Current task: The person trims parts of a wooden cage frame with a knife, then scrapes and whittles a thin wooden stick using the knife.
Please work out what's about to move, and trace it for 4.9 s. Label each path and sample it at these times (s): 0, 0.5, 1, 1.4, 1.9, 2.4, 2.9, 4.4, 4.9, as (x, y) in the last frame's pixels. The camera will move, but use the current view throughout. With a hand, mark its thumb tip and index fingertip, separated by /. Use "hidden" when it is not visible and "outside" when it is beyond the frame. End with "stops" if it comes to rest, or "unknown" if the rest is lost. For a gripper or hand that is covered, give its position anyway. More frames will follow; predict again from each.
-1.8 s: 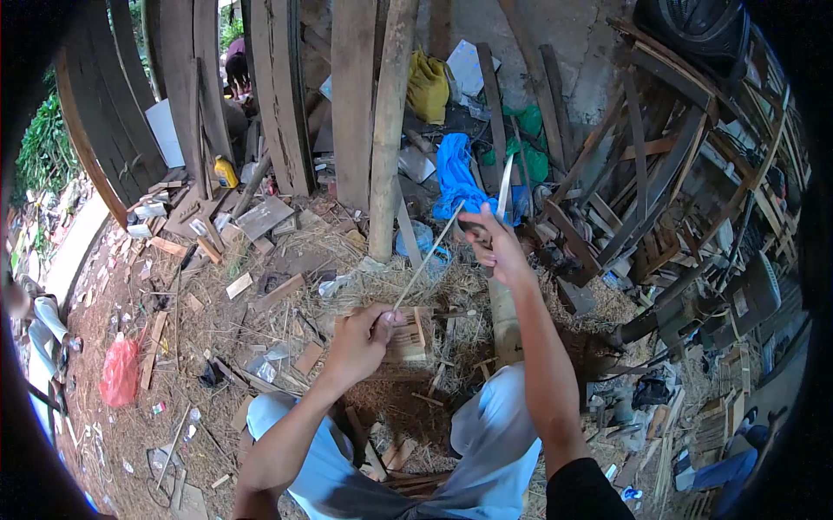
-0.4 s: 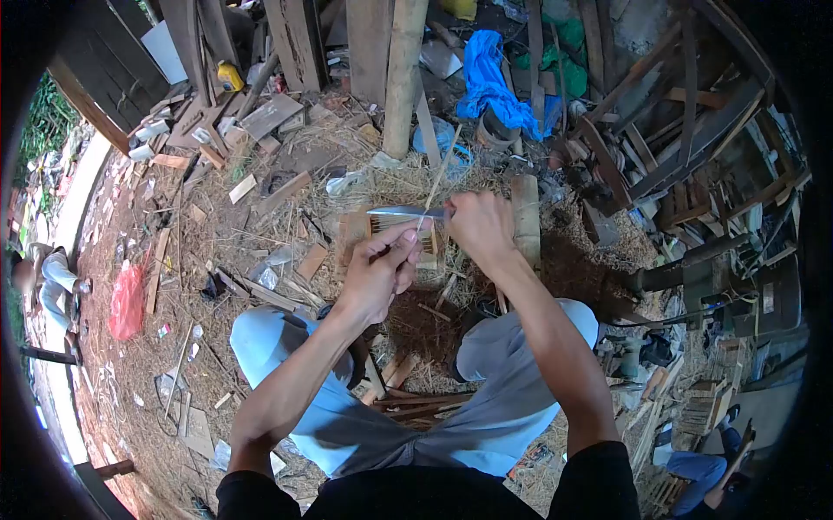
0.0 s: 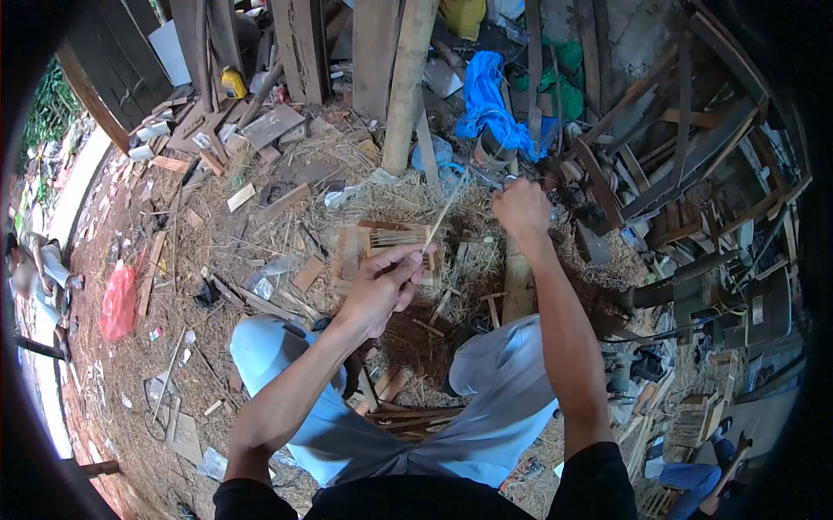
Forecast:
thin wooden stick: (442, 216) (431, 190) (434, 212) (447, 201) (409, 292) (405, 263) (401, 265) (458, 255) (500, 258)
knife with dark handle: (491, 181) (410, 223) (443, 200) (532, 151) (458, 182) (459, 184) (533, 168) (512, 180) (545, 185)
left hand: (417, 259)/(432, 250) (411, 245)/(418, 232) (415, 252)/(423, 244) (421, 253)/(428, 245) (427, 249)/(434, 235) (421, 250)/(423, 233) (415, 247)/(419, 232) (473, 243)/(478, 218) (517, 234)/(519, 211)
right hand: (501, 192)/(510, 199) (447, 219)/(450, 225) (469, 203)/(470, 207) (506, 161)/(499, 173) (432, 205)/(435, 222) (432, 219)/(438, 227) (516, 166)/(516, 175) (517, 188)/(518, 193) (547, 197)/(552, 205)

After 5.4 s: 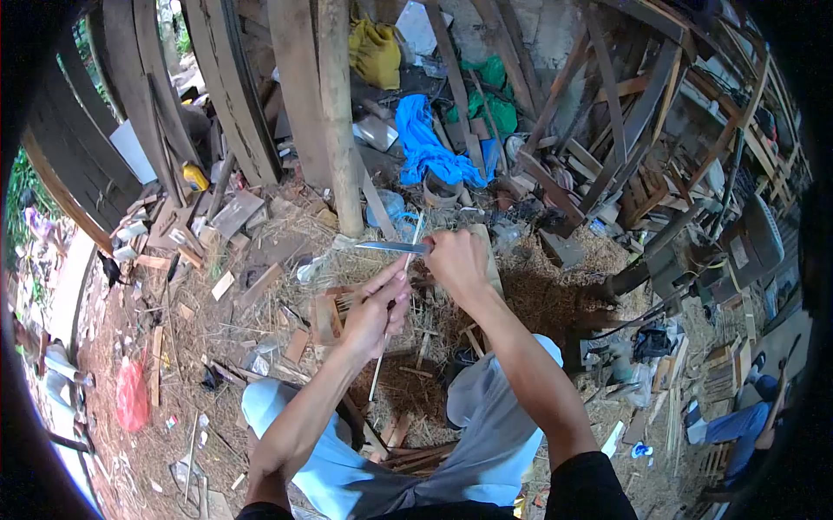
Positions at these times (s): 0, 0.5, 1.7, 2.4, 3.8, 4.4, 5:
thin wooden stick: (396, 305) (374, 306) (388, 274) (383, 276) (382, 273) (412, 286) (379, 277)
knife with dark handle: (409, 248) (401, 258) (407, 245) (424, 227) (404, 237) (463, 203) (406, 225)
left hand: (401, 277)/(408, 255) (377, 279)/(384, 256) (380, 287)/(390, 268) (377, 292)/(386, 271) (376, 290)/(385, 268) (396, 317)/(405, 289) (371, 292)/(384, 276)
right hand: (431, 244)/(437, 251) (416, 255)/(426, 258) (410, 250)/(415, 255) (440, 234)/(442, 227) (424, 240)/(426, 240) (468, 209)/(476, 214) (429, 223)/(436, 225)

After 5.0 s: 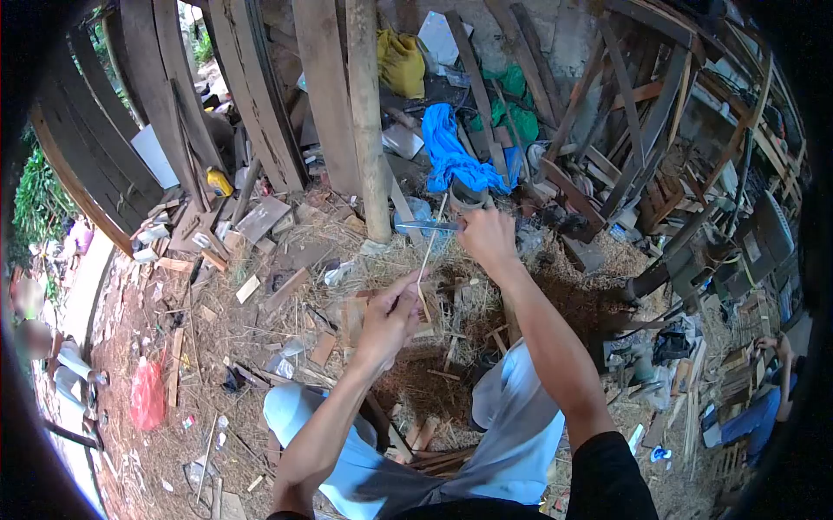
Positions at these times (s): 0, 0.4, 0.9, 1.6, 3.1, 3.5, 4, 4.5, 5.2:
thin wooden stick: (422, 273) (403, 278) (401, 262) (417, 283) (428, 275) (330, 241) (383, 239) (414, 269) (423, 225)
knife with dark handle: (442, 226) (511, 211) (403, 257) (463, 210) (498, 208) (422, 245) (468, 219) (456, 219) (416, 260)
left hand: (414, 287)/(425, 273) (399, 293)/(411, 282) (396, 285)/(401, 275) (408, 302)/(409, 286) (417, 298)/(429, 289) (359, 261)/(365, 256) (293, 251)/(301, 248) (393, 296)/(398, 292) (406, 284)/(416, 274)
right hand: (464, 224)/(470, 226) (508, 226)/(524, 231) (427, 249)/(433, 252) (470, 222)/(475, 229) (499, 216)/(509, 222) (406, 267)/(409, 276) (462, 232)/(466, 225) (466, 230)/(457, 214) (440, 248)/(440, 250)

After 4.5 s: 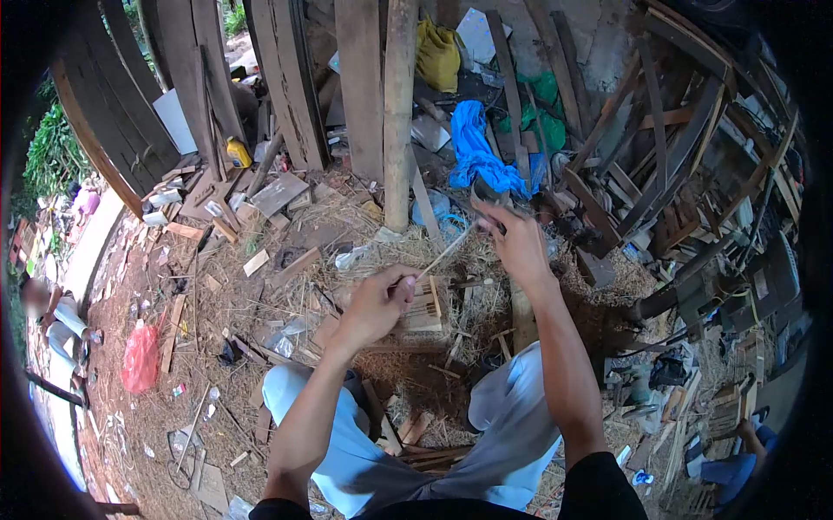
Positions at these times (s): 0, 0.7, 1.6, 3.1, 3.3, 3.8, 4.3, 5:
thin wooden stick: (436, 261) (453, 218) (458, 229) (477, 250) (467, 234) (449, 211) (467, 238) (454, 239)
knife with dark handle: (484, 216) (438, 252) (446, 235) (510, 215) (479, 226) (421, 265) (472, 227) (462, 229)
left hand: (412, 285)/(417, 282) (429, 275)/(439, 265) (431, 285)/(437, 264) (451, 295)/(461, 278) (445, 290)/(452, 269) (429, 273)/(435, 255) (446, 294)/(453, 276) (436, 291)/(438, 276)
right hand: (492, 229)/(485, 211) (464, 243)/(464, 245) (473, 238)/(475, 241) (516, 220)/(526, 223) (487, 237)/(496, 238) (455, 248)/(457, 252) (492, 227)/(493, 231) (486, 227)/(489, 232)

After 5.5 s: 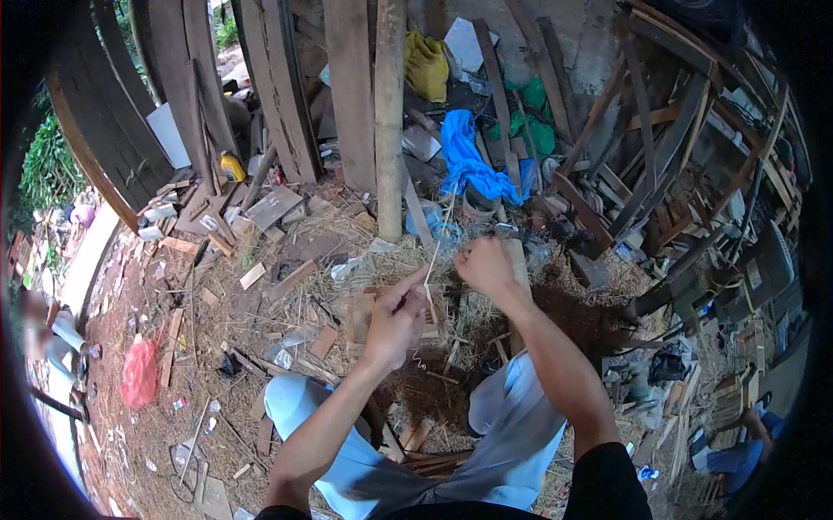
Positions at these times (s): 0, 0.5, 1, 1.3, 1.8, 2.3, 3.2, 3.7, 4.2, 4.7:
thin wooden stick: (440, 239) (446, 232) (467, 249) (453, 242) (446, 266) (451, 262) (415, 333) (405, 326) stops
knife with dark handle: (456, 255) (449, 259) (497, 222) (432, 265) (475, 226) (511, 195) (442, 251) (461, 243) (450, 240) (467, 211)
left hand: (422, 293)/(425, 270) (429, 289)/(434, 269) (441, 305)/(446, 281) (436, 299)/(439, 274) (425, 303)/(431, 285) (428, 303)/(433, 282) (438, 295)/(445, 278) (421, 290)/(429, 273) (422, 286)/(427, 267) (423, 289)/(438, 279)
right hand: (462, 257)/(468, 262) (465, 258)/(469, 260) (503, 226)/(508, 228) (460, 255)/(464, 255) (485, 226)/(490, 230) (486, 207)/(478, 220) (467, 250)/(465, 243) (467, 246)/(467, 247) (472, 241)/(478, 241) (442, 236)/(440, 254)

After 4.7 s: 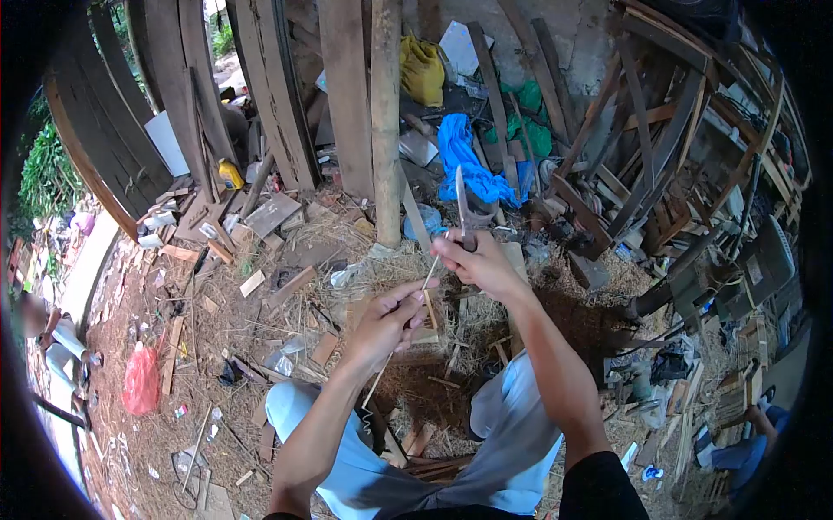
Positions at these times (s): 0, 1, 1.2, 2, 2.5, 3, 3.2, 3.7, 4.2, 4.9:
thin wooden stick: (402, 329) (459, 217) (455, 217) (441, 222) (467, 239) (452, 242) (450, 232) (460, 251) (444, 241) (450, 229)
knife with dark handle: (463, 216) (446, 245) (420, 286) (442, 251) (519, 202) (450, 235) (419, 281) (485, 208) (463, 240) (433, 258)
left hand: (421, 294)/(436, 285) (422, 297)/(426, 275) (423, 295)/(427, 273) (421, 290)/(427, 272) (432, 310)/(442, 292) (429, 306)/(434, 281) (425, 301)/(425, 278) (436, 307)/(442, 286) (424, 300)/(429, 275) (424, 302)/(426, 275)
right hand: (439, 241)/(438, 259) (451, 254)/(448, 251) (438, 279)/(439, 274) (469, 229)/(472, 242) (523, 218)/(533, 228) (470, 239)/(473, 239) (446, 271)/(444, 266) (501, 218)/(509, 223) (474, 242)/(480, 242) (456, 253)/(462, 255)

